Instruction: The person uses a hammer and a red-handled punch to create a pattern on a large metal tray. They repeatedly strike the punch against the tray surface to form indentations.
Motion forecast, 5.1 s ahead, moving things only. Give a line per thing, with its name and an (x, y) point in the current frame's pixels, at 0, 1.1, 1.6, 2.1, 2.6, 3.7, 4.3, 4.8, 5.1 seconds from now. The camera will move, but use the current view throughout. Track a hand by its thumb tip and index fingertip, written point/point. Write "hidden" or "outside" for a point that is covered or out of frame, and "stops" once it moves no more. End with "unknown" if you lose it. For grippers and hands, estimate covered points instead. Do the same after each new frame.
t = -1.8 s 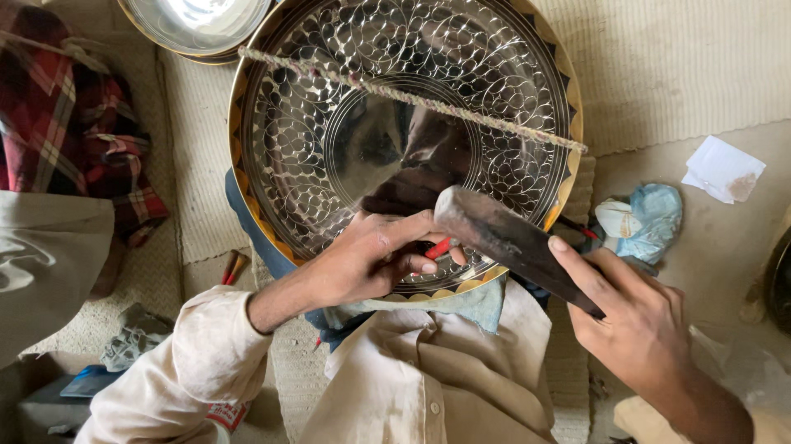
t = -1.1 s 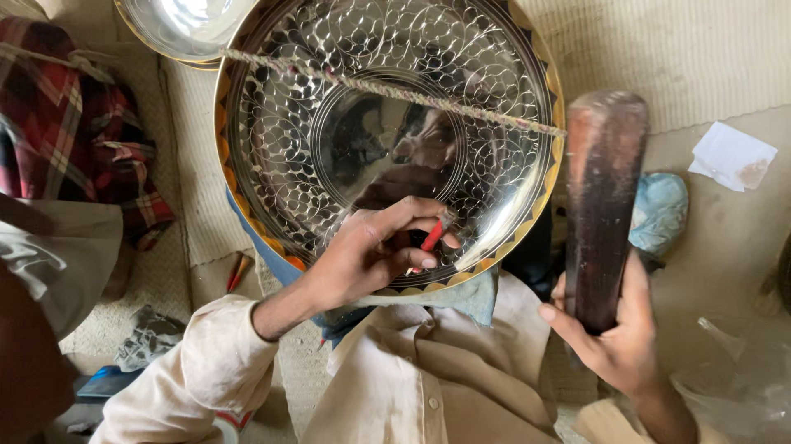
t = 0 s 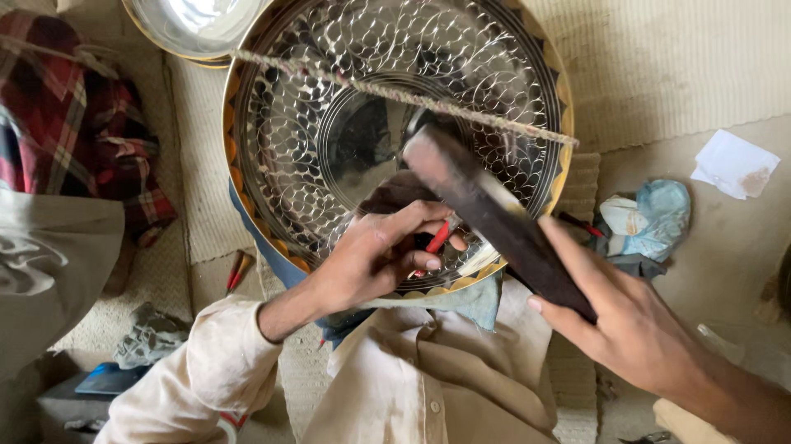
dark wooden mallet: (497, 222) (587, 206) (720, 197) (577, 188) (523, 230) (640, 230) (572, 157) (707, 118) (488, 147)
red-handled metal punch: (440, 237) (436, 231) (441, 236) (443, 236) (447, 239) (406, 218) (402, 218) (417, 219) (421, 216)
left hand: (412, 256)/(454, 208) (427, 253)/(446, 210) (431, 258)/(454, 211) (425, 255)/(455, 210) (431, 258)/(464, 214) (422, 237)/(402, 192) (421, 230)/(394, 196) (430, 235)/(416, 194) (430, 234)/(420, 192)
right hand: (543, 309)/(555, 222) (550, 315)/(582, 234) (619, 271)/(726, 188) (594, 273)/(626, 172) (587, 298)/(564, 224) (534, 249)/(569, 231) (571, 240)/(621, 183) (590, 221)/(662, 116) (574, 216)/(542, 123)

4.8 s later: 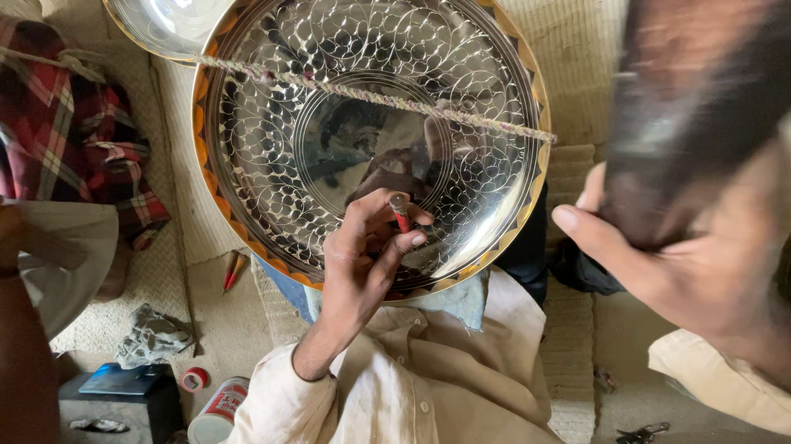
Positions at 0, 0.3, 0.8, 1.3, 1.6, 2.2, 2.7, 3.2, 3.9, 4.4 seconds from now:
dark wooden mallet: (686, 111) (469, 144) (464, 180) (492, 128) (476, 178) (488, 166) (490, 181) (515, 147) (564, 115) (491, 186)
red-handled metal punch: (402, 218) (405, 215) (405, 218) (409, 216) (409, 217) (415, 213) (413, 218) (417, 220) (421, 222) (420, 226)
left hand: (415, 234)/(399, 194) (416, 233)/(403, 191) (418, 230)/(410, 198) (417, 230)/(408, 189) (418, 231)/(408, 188) (423, 230)/(413, 183) (423, 232)/(414, 190) (422, 235)/(417, 189) (423, 238)/(419, 197) (427, 243)/(421, 198)
right hand: (571, 218)/(639, 110) (559, 212)/(521, 119) (583, 218)/(513, 152) (562, 214)/(548, 102) (587, 217)/(517, 150) (577, 225)/(536, 152) (595, 228)/(530, 151) (570, 224)/(558, 118) (566, 229)/(593, 104) (585, 246)/(537, 170)

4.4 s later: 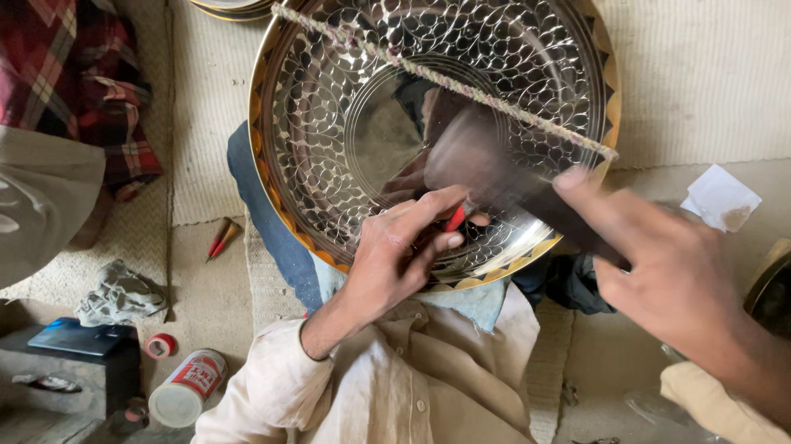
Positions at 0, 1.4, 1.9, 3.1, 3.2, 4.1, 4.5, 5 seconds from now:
dark wooden mallet: (522, 191) (519, 182) (519, 193) (529, 208) (555, 191) (630, 232) (658, 251) (730, 306)
red-handled metal punch: (455, 218) (452, 214) (451, 216) (453, 220) (455, 219) (443, 207) (452, 227) (455, 224)
left hand: (457, 236)/(462, 190) (449, 231)/(458, 189) (444, 231)/(460, 189) (451, 239)/(466, 202) (446, 239)/(464, 192) (434, 232)/(456, 186) (445, 249)/(475, 206) (442, 244)/(475, 203)
right hand: (602, 262)/(574, 182) (591, 262)/(573, 173) (588, 263)/(574, 173) (608, 270)/(583, 189) (604, 267)/(619, 180) (535, 271)/(587, 252) (560, 293)/(613, 269) (611, 294)/(746, 284)

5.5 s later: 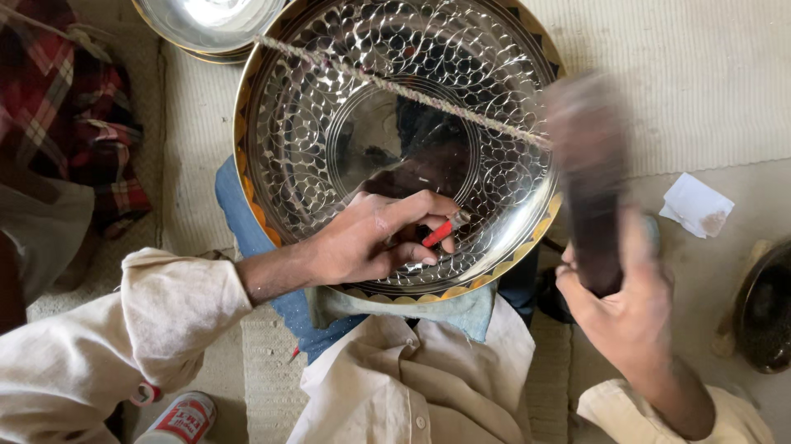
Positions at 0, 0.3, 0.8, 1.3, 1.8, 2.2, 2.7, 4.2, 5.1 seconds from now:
dark wooden mallet: (591, 185) (505, 218) (521, 207) (582, 192) (616, 176) (541, 210) (518, 239) (668, 271) (516, 229)
left hand: (420, 251)/(458, 211) (399, 244)/(464, 213) (410, 247)/(463, 213) (432, 259)/(461, 218) (434, 253)/(464, 214) (430, 251)/(467, 217) (413, 254)/(469, 215) (434, 253)/(471, 215) (413, 246)/(476, 225)
right hand: (559, 272)/(597, 193) (565, 275)/(576, 203) (555, 270)/(568, 196) (559, 267)/(595, 196) (560, 261)/(596, 194) (562, 269)/(585, 200) (569, 289)/(590, 225) (549, 297)/(622, 275) (553, 279)/(578, 239)

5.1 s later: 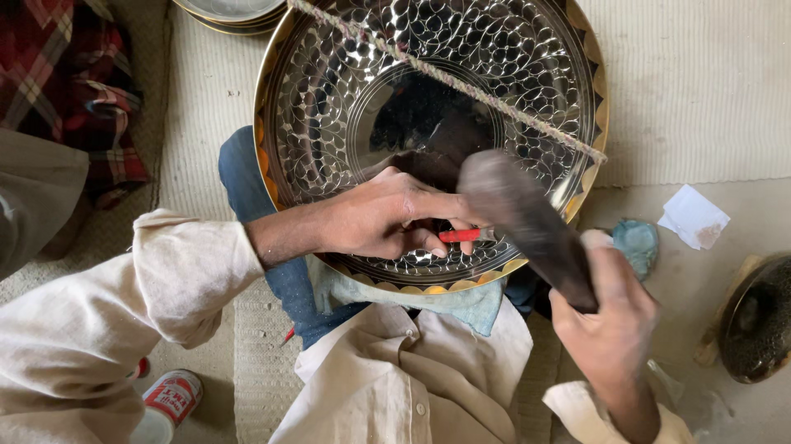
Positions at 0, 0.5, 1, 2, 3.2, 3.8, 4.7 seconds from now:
dark wooden mallet: (529, 228) (634, 213) (528, 234) (692, 335) (546, 220) (659, 195) (710, 229)
red-handled metal punch: (460, 236) (464, 236) (463, 238) (467, 227) (469, 228) (468, 227) (470, 219)
left hand: (424, 236)/(495, 219) (439, 244)/(493, 222) (417, 242)/(492, 221) (429, 231)/(492, 214) (430, 232)/(502, 206) (440, 232)/(497, 214) (428, 222)/(491, 204)
right hand: (560, 282)/(595, 243) (553, 276)/(606, 230) (565, 294)/(584, 246) (617, 300)/(776, 328) (566, 279)/(598, 224) (567, 267)/(616, 237) (608, 276)/(726, 251)

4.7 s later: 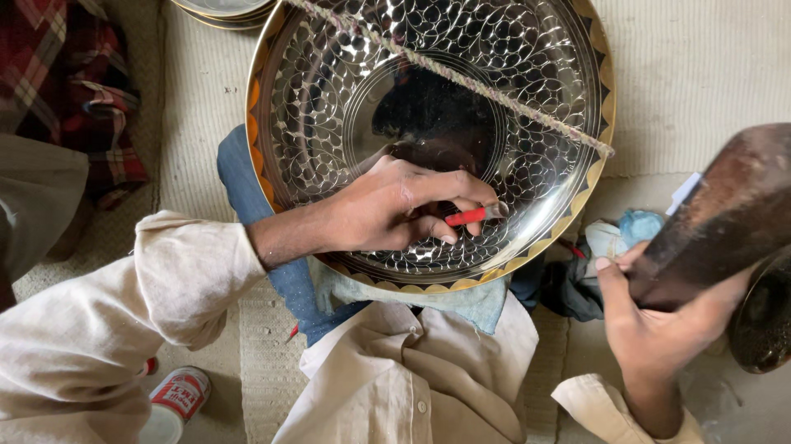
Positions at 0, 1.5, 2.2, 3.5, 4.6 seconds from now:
dark wooden mallet: (717, 220) (690, 295) (540, 224) (600, 228) (534, 220)
left hand: (425, 219)/(488, 200) (458, 241)/(492, 203) (437, 231)/(498, 205) (446, 234)/(497, 205) (422, 232)/(501, 203)
right hand: (611, 269)/(733, 242) (608, 295)/(707, 281) (575, 283)/(605, 232) (589, 277)/(658, 237) (582, 265)/(590, 217)

